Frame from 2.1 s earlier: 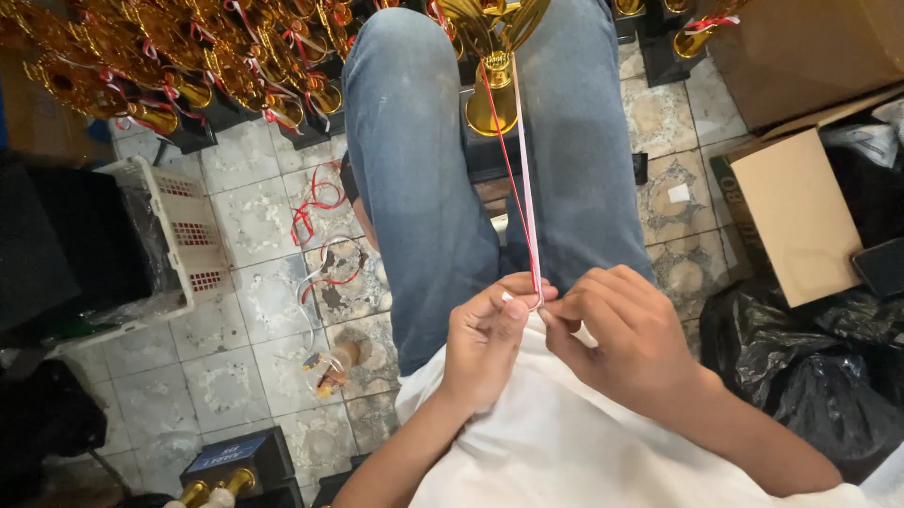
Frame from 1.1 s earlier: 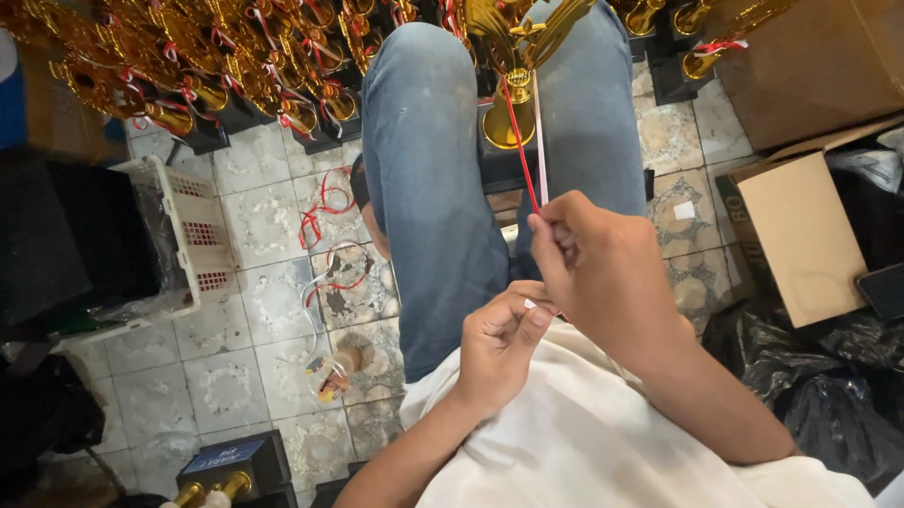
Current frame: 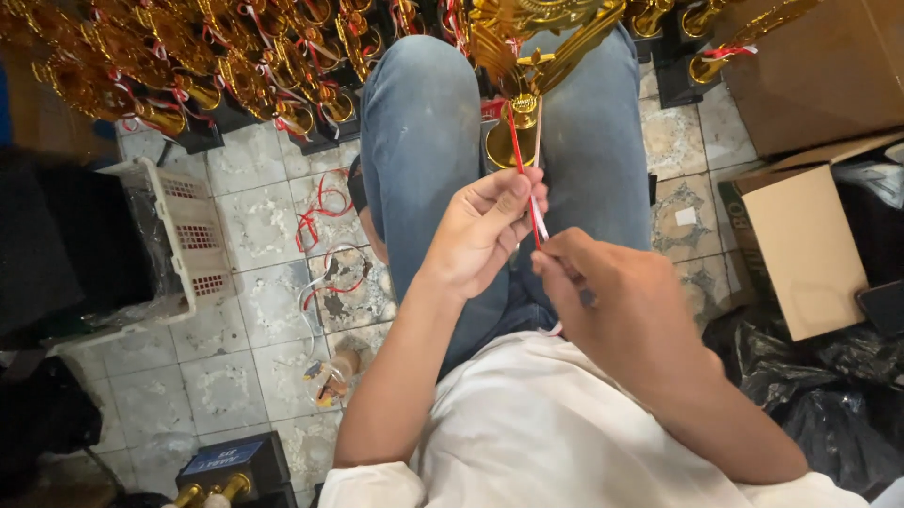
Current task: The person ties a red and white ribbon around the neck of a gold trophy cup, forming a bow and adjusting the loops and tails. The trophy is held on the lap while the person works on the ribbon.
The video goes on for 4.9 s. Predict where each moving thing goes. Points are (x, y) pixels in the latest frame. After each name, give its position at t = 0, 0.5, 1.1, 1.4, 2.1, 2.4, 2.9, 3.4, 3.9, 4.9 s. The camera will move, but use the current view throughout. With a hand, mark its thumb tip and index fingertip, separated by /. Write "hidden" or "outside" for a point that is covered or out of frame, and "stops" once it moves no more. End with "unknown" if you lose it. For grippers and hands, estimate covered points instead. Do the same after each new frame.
red and white ribbon: (534, 212) (533, 191) (534, 171) (535, 165) (533, 153) (532, 150) (548, 156) (558, 159) (552, 161) (543, 159)
left hand: (523, 188)/(532, 181) (534, 181)/(545, 182) (537, 180)/(545, 181) (542, 181)/(548, 181) (539, 183)/(547, 187) (541, 185)/(547, 182) (542, 181)/(548, 184) stops
right hand: (543, 264)/(550, 268) (582, 190)/(581, 192) (520, 147)/(520, 142) (532, 147)/(528, 123) (525, 151)/(553, 102) (543, 143)/(565, 107) (576, 127)/(588, 98) (616, 121)/(627, 94) (621, 150)/(634, 120) (581, 159)/(588, 156)

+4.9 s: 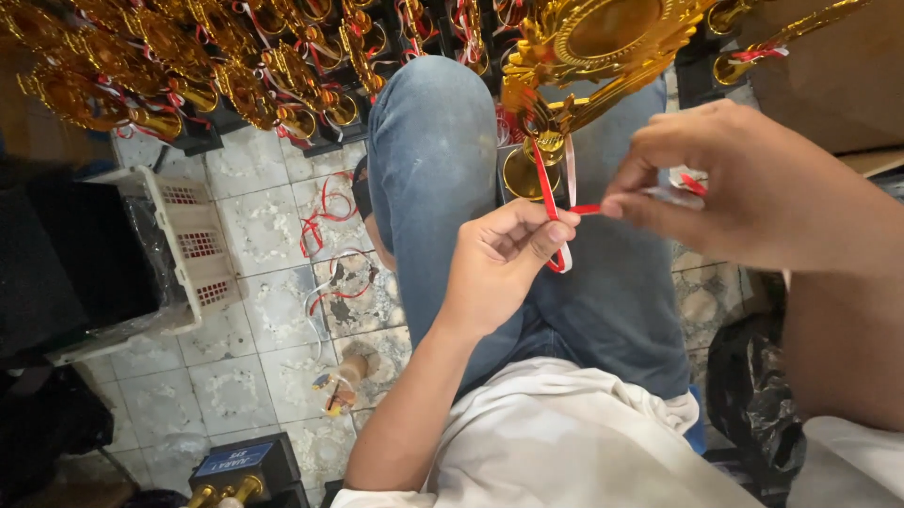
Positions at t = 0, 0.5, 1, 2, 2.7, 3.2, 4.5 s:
red and white ribbon: (568, 212) (582, 214) (556, 141) (558, 142) (557, 141) (553, 139) (545, 146)
left hand: (564, 229)/(572, 224) (579, 231)/(553, 186) (483, 175)/(503, 165) (523, 160)/(529, 172) (534, 148)/(534, 168) (532, 145)/(534, 158) (394, 231)/(412, 245)
right hand: (611, 217)/(618, 212) (641, 212)/(660, 221) (716, 101)/(729, 112) (705, 100)/(715, 111) (688, 130)/(705, 128) (690, 128)/(684, 132) (687, 171)/(691, 193)

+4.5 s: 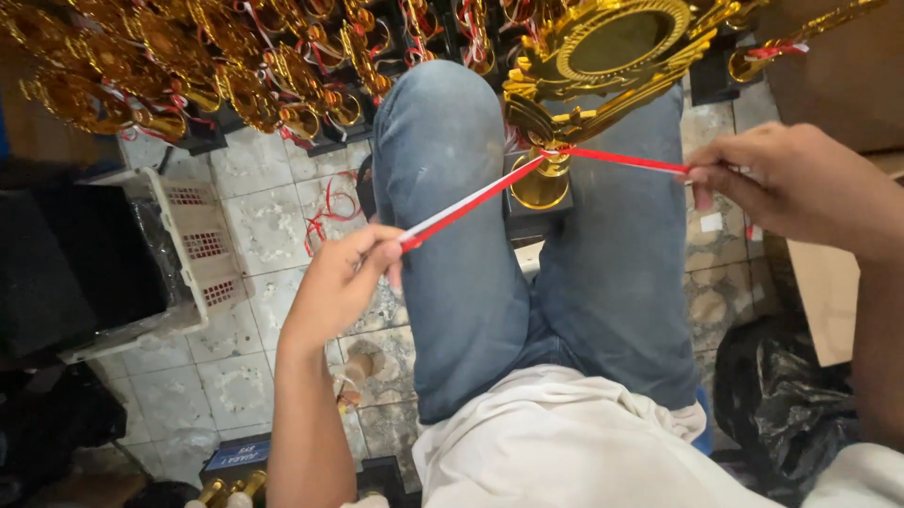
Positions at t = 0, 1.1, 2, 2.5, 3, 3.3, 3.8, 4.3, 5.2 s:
gold trophy with black base: (558, 130) (558, 130) (558, 130) (558, 130) (558, 130) (558, 130) (560, 132) (556, 109) (552, 84)
red and white ribbon: (551, 154) (557, 163) (553, 162) (554, 158) (556, 158) (557, 160) (559, 159) (540, 137) (547, 118)
left hand: (395, 242)/(414, 255) (507, 349)/(514, 368) (383, 229)/(389, 236) (498, 188)/(493, 157) (515, 177)/(517, 170) (518, 179)/(516, 177) (506, 172)/(511, 178) (498, 136)/(511, 137) (486, 112)/(557, 58)
right hand: (698, 179)/(702, 201) (597, 345)/(589, 347) (696, 159)/(690, 152) (634, 143)/(618, 147) (599, 170)/(597, 159) (608, 168)/(609, 163) (628, 152)/(598, 137) (609, 113)/(598, 112) (563, 148)/(601, 162)

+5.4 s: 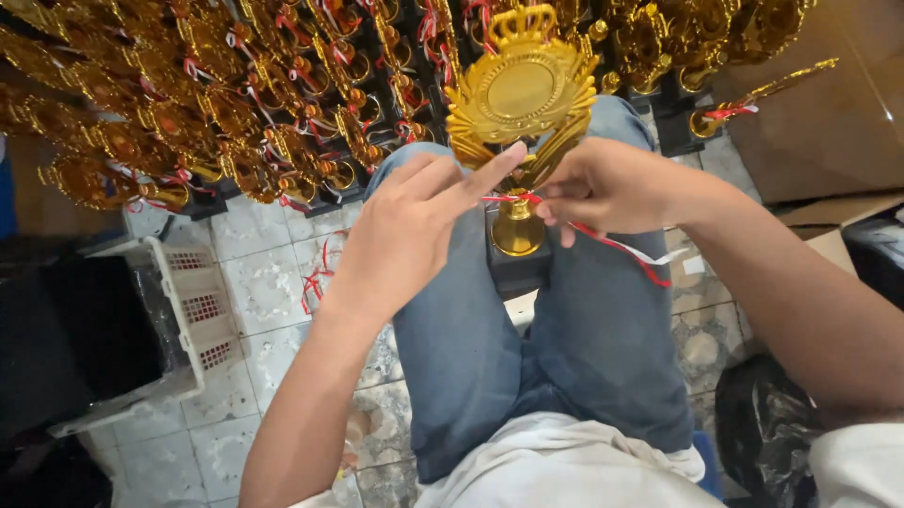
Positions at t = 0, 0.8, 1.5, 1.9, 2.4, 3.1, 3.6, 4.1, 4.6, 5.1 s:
gold trophy with black base: (518, 167) (502, 196) (512, 206) (517, 204) stops
red and white ribbon: (528, 199) (506, 234) (514, 240) (517, 241) (518, 238) (521, 239) (518, 239) (540, 237) (548, 240) (552, 239)
left hand: (460, 192)/(514, 149) (442, 235)/(497, 179) (451, 244)/(513, 190) (471, 257)/(455, 259) (458, 238)/(520, 121) (474, 260)/(453, 211) (465, 255)/(479, 233) (461, 266)/(536, 239) stops
right hand: (539, 210)/(562, 233) (530, 250)/(540, 264) (551, 240)/(555, 257) (568, 234)/(562, 248) (565, 236)/(566, 250) (577, 234)/(576, 248) (587, 229)/(578, 248) (588, 244)/(583, 253) (586, 256)/(587, 261) (591, 255)/(588, 260)

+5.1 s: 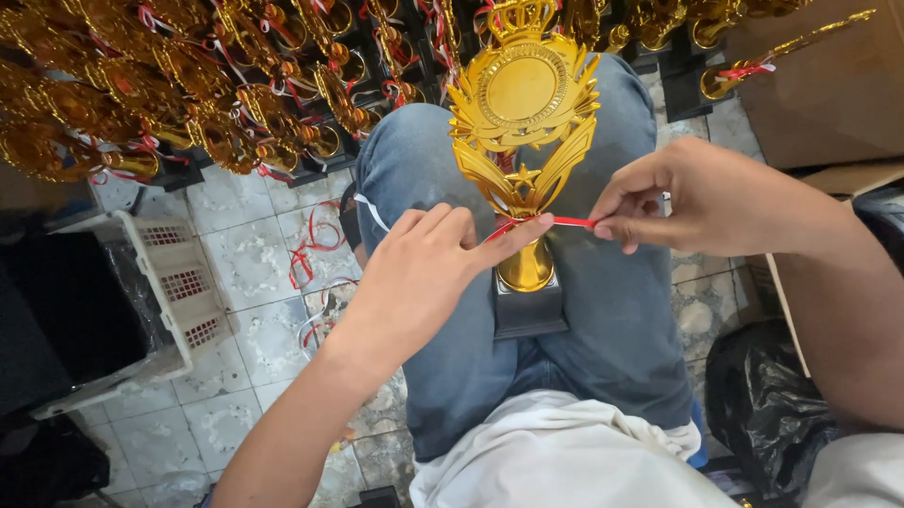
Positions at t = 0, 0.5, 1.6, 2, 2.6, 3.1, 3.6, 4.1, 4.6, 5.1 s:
right hand: (599, 238)/(594, 242) (608, 223)/(600, 236) (614, 268)/(596, 278) (621, 271)/(601, 269) (568, 238)/(558, 237) (554, 237)/(548, 234) (614, 265)/(613, 270) (617, 245)/(604, 237) (555, 244)/(539, 220) (568, 242)/(569, 236)

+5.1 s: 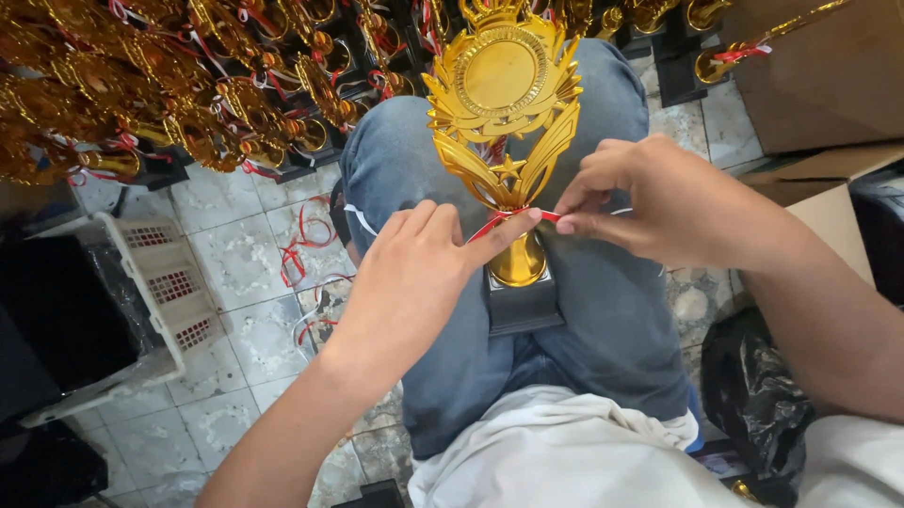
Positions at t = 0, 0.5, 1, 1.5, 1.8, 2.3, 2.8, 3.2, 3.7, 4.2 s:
red and white ribbon: (545, 216) (547, 214) (548, 218) (549, 216) (549, 218) (551, 223) (533, 203) (530, 198) (521, 212) (511, 214)
left hand: (451, 253)/(532, 211) (445, 250)/(533, 209) (441, 252)/(534, 211) (442, 257)/(536, 209) (441, 254)/(535, 211) (445, 248)/(535, 209) (452, 248)/(531, 209) (451, 245)/(526, 209) (462, 250)/(471, 220) (456, 263)/(458, 262)
right hand: (561, 235)/(562, 228) (571, 226)/(570, 231) (606, 236)/(597, 251) (608, 235)/(593, 243) (608, 232)/(595, 243) (571, 239)/(555, 247) (538, 214)/(525, 203) (540, 214)/(545, 195) (546, 218)/(581, 184) (528, 223)/(550, 200)

